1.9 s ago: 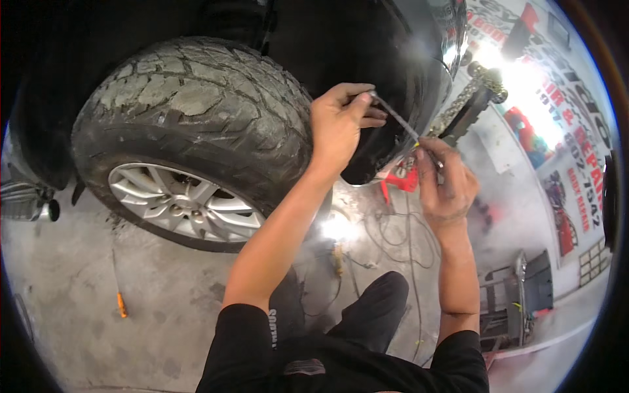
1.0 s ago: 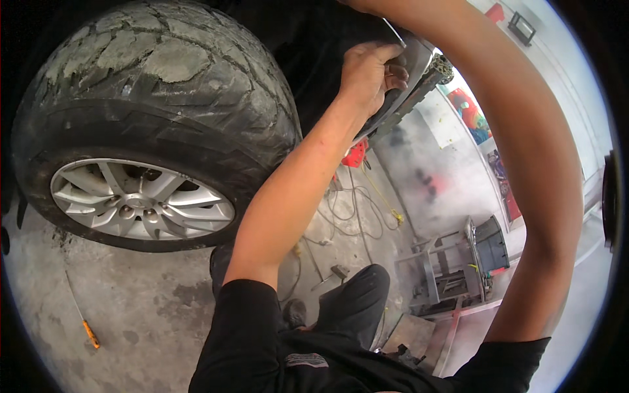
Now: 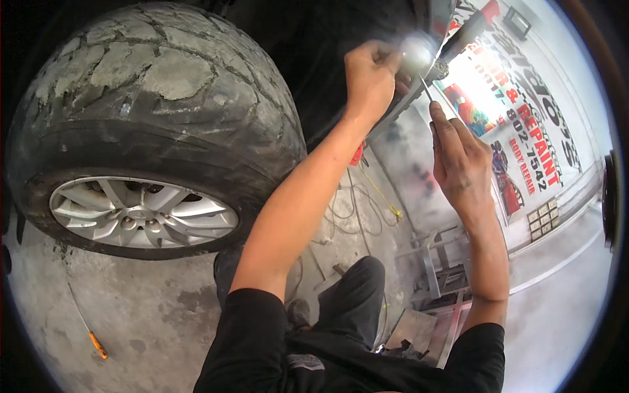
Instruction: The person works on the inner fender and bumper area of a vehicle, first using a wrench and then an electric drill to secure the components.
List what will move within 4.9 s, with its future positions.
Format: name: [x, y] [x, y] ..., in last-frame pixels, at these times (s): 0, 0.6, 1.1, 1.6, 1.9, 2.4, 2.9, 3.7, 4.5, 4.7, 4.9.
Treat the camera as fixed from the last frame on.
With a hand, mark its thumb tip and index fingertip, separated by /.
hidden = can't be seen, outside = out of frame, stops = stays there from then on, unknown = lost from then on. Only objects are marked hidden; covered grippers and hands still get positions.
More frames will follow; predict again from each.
silver combination wrench: [428, 93] [381, 27] [381, 17] [383, 23] [381, 23] [380, 23] [378, 23] hidden hidden [436, 87] [427, 92]
right hand: [444, 135]/[435, 104] outside outside outside [421, 83]/[414, 64] [407, 80]/[402, 60] outside [416, 79]/[419, 55] [349, 3]/outside [434, 105]/[438, 88] [424, 118]/[430, 102]

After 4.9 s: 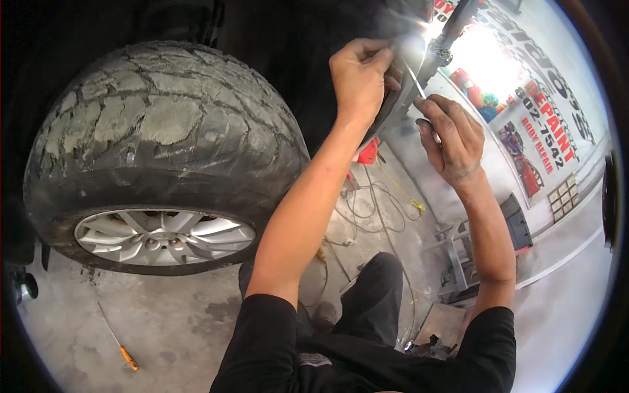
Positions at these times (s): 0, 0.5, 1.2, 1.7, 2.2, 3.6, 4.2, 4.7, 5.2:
silver combination wrench: [419, 89] [337, 77] [422, 93] [335, 42] [422, 87] [335, 64] [391, 76] [384, 79] [311, 29]
left hand: [390, 48]/[391, 45] [376, 66]/[372, 61] [388, 45]/[388, 47] [377, 55]/[384, 57] [386, 45]/[387, 49] [368, 55]/[365, 49] [365, 41]/[367, 44] [364, 46]/[368, 50] [343, 40]/[355, 46]
right hand: [421, 117]/[422, 100] [358, 79]/[360, 63] [419, 115]/[424, 98] [360, 52]/[367, 55] [419, 115]/[426, 98] [350, 72]/[354, 60] [381, 103]/[385, 90] [370, 106]/[377, 86] [339, 56]/[344, 45]

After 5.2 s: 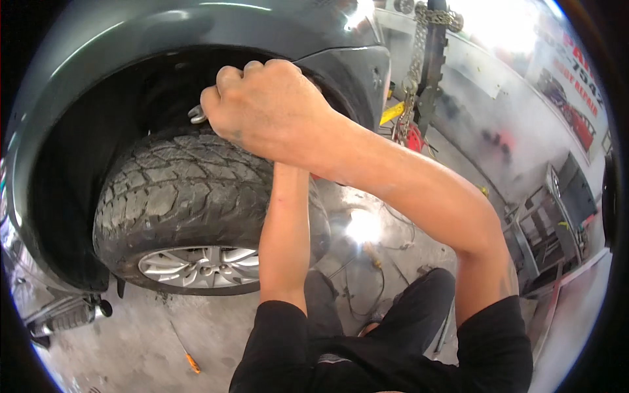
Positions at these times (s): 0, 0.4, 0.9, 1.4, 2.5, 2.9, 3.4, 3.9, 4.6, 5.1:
silver combination wrench: [206, 110] [306, 111] [333, 115] [362, 113] [389, 136] [394, 105] [245, 58] hidden hidden hidden
left hand: [274, 75]/[290, 73] [286, 63]/[290, 65] [291, 71]/[290, 69] [358, 72]/[360, 58] [282, 79]/[285, 78] [324, 99]/[339, 98] [290, 64]/[299, 66] [297, 66]/[304, 61] [293, 69]/[303, 70] [297, 60]/[302, 63]
right hand: [244, 111]/[240, 102] [309, 145]/[306, 122] [326, 192]/[335, 173] [341, 118]/[376, 84] [373, 137]/[373, 112] [357, 110]/[352, 98] [265, 70]/[280, 66] [226, 72]/[232, 61] [256, 77]/[250, 71] [200, 72]/[197, 67]

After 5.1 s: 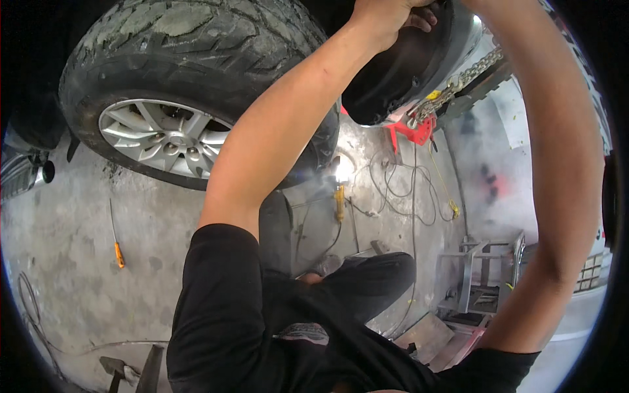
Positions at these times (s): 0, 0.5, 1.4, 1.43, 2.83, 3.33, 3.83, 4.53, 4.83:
silver combination wrench: hidden [477, 37] hidden hidden [397, 25] outside outside outside outside
left hand: outside outside outside outside [419, 4]/[423, 2] outside outside [402, 6]/outside outside
right hand: outside [452, 22]/[450, 9] outside outside [402, 25]/outside outside outside outside outside

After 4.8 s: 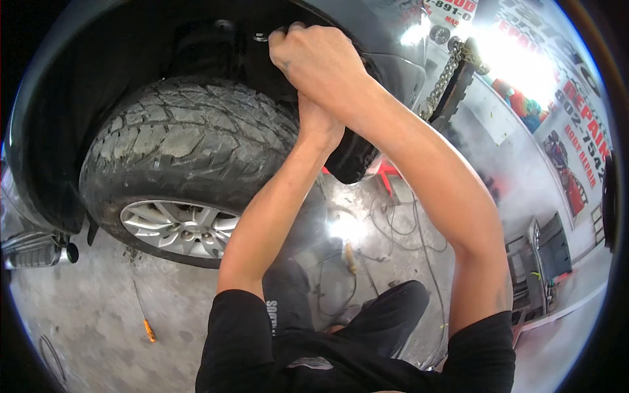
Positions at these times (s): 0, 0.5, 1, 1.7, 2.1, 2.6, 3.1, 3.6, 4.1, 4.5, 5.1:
silver combination wrench: [265, 37] [348, 99] [284, 84] [360, 108] [295, 97] [263, 36] [332, 53] [337, 99] [271, 44] [263, 57] [335, 93]
left hand: [336, 71]/[337, 57] [349, 82]/[353, 61] [331, 82]/[331, 67] [351, 82]/[358, 68] [333, 81]/[343, 73] [333, 75]/[334, 60] [329, 68]/[344, 56] [344, 78]/[350, 64] [336, 72]/[348, 59] [339, 78]/[342, 64] [352, 77]/[359, 65]
right hand: [294, 55]/[289, 46] [345, 105]/[343, 86] [315, 91]/[304, 69] [350, 108]/[343, 88] [321, 105]/[315, 79] [292, 55]/[290, 47] [289, 65]/[289, 58] [336, 122]/[328, 99] [301, 60]/[295, 43] [298, 71]/[296, 60] [332, 115]/[318, 93]

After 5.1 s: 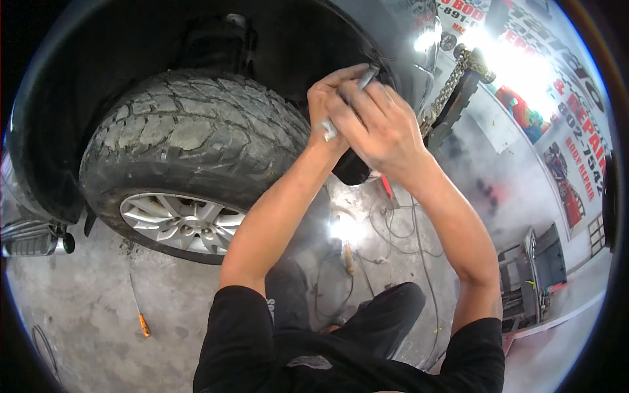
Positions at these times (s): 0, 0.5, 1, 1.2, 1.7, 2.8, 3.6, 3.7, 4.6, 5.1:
silver combination wrench: [354, 95] [286, 37] [365, 103] [379, 101] [305, 54] [317, 94] [292, 37] [290, 40] [283, 59] [286, 50]
left hand: [369, 81]/[376, 69] [356, 79]/[359, 63] [362, 81]/[372, 69] [364, 83]/[374, 69] [351, 75]/[356, 68] [350, 74]/[360, 62] [351, 75]/[363, 64] [345, 67]/[355, 59] [352, 65]/[350, 64] [348, 60]/[347, 62]
right hand: [348, 117]/[337, 94] [313, 54]/[311, 43] [361, 111]/[362, 94] [369, 123]/[367, 99] [331, 70]/[324, 46] [339, 99]/[334, 70] [325, 64]/[326, 46] [325, 63]/[327, 49] [312, 73]/[318, 63] [314, 72]/[322, 62]

